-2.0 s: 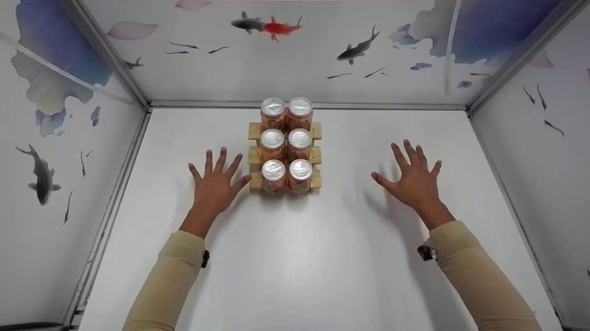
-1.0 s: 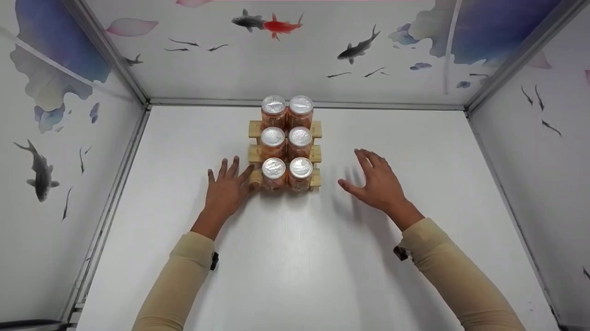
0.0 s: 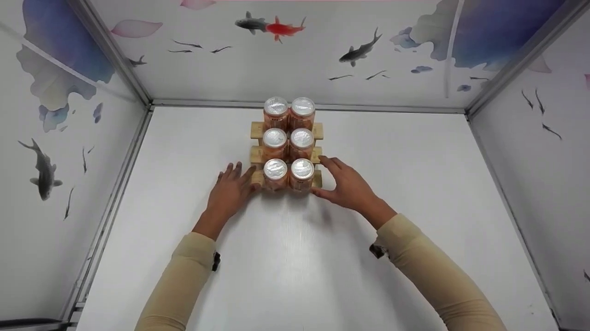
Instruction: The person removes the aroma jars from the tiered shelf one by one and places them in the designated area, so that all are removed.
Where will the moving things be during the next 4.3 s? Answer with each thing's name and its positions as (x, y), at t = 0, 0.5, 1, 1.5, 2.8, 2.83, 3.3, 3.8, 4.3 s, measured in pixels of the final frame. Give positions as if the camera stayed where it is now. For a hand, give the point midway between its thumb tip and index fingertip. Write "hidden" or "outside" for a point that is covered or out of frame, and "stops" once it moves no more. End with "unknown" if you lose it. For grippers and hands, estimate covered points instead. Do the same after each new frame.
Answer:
orange aroma jar with silver lid: (302, 175) (302, 175) (302, 174) (303, 173) (336, 165) (337, 165) (343, 163) stops
right hand: (319, 175) (308, 176) (304, 175) (304, 174) (338, 166) (339, 165) (346, 161) stops

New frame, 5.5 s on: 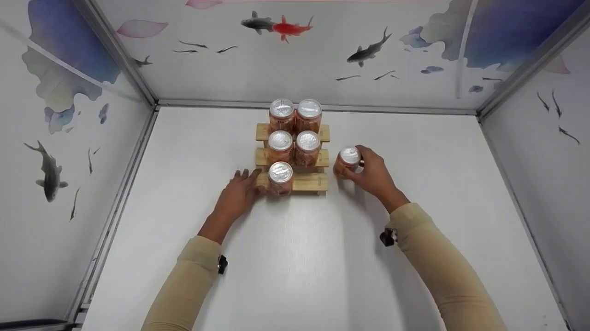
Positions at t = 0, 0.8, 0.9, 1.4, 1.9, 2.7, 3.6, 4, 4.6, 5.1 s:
orange aroma jar with silver lid: (280, 177) (280, 177) (280, 177) (280, 177) (280, 177) (280, 177) (282, 177) (281, 177) (287, 176) (297, 177)
right hand: (350, 160) (349, 154) (345, 155) (329, 164) (320, 173) (297, 180) (284, 178) (283, 178) (290, 177) (299, 178)

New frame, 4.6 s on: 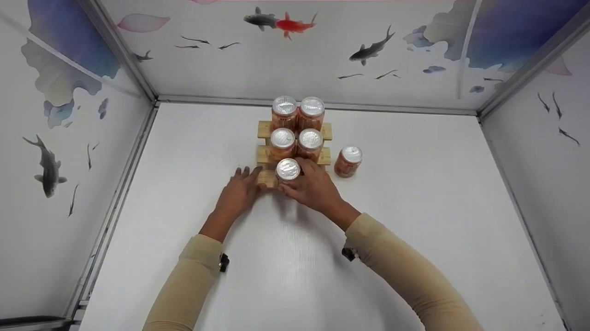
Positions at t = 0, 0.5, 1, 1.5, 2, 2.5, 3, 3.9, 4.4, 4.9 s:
orange aroma jar with silver lid: (289, 174) (299, 175) (313, 177) (330, 174) (344, 172) (355, 174) (368, 174) (375, 163) stops
right hand: (291, 175) (301, 176) (314, 178) (331, 176) (345, 173) (356, 175) (370, 175) (376, 164) stops

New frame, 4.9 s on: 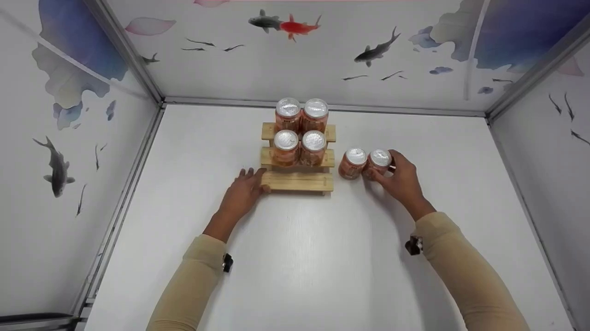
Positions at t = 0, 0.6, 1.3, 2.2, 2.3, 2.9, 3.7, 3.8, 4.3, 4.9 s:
right hand: (379, 164) (379, 163) (380, 157) (349, 150) (345, 150) (326, 150) (317, 148) stops

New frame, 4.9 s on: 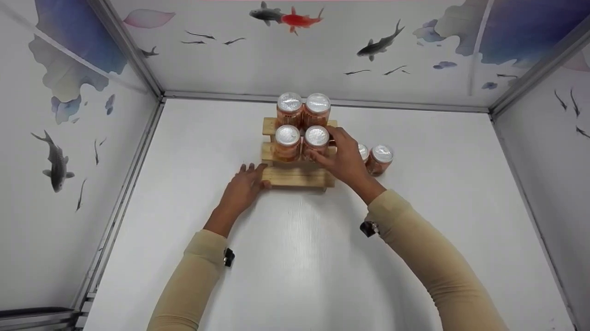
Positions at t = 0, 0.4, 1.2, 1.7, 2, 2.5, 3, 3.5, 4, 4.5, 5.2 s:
orange aroma jar with silver lid: (316, 143) (321, 142) (347, 140) (363, 138) (370, 138) (385, 137) (400, 137) (411, 138) (415, 140) (412, 148) (405, 159)
right hand: (318, 141) (324, 142) (349, 140) (366, 138) (374, 137) (388, 135) (403, 135) (414, 134) (419, 137) (415, 145) (409, 157)

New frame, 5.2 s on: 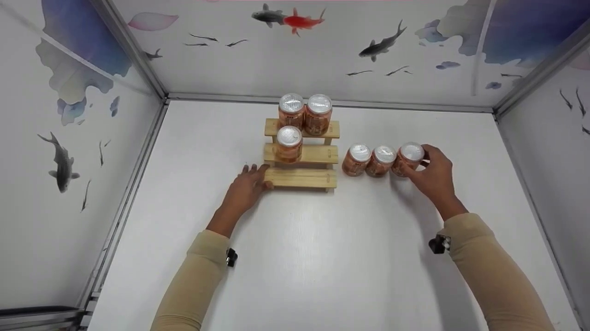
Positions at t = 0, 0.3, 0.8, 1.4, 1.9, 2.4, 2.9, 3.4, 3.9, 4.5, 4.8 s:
right hand: (411, 157) (411, 159) (410, 161) (409, 161) (408, 162) (412, 156) (400, 144) (377, 142) (354, 145) (333, 146) (322, 148)

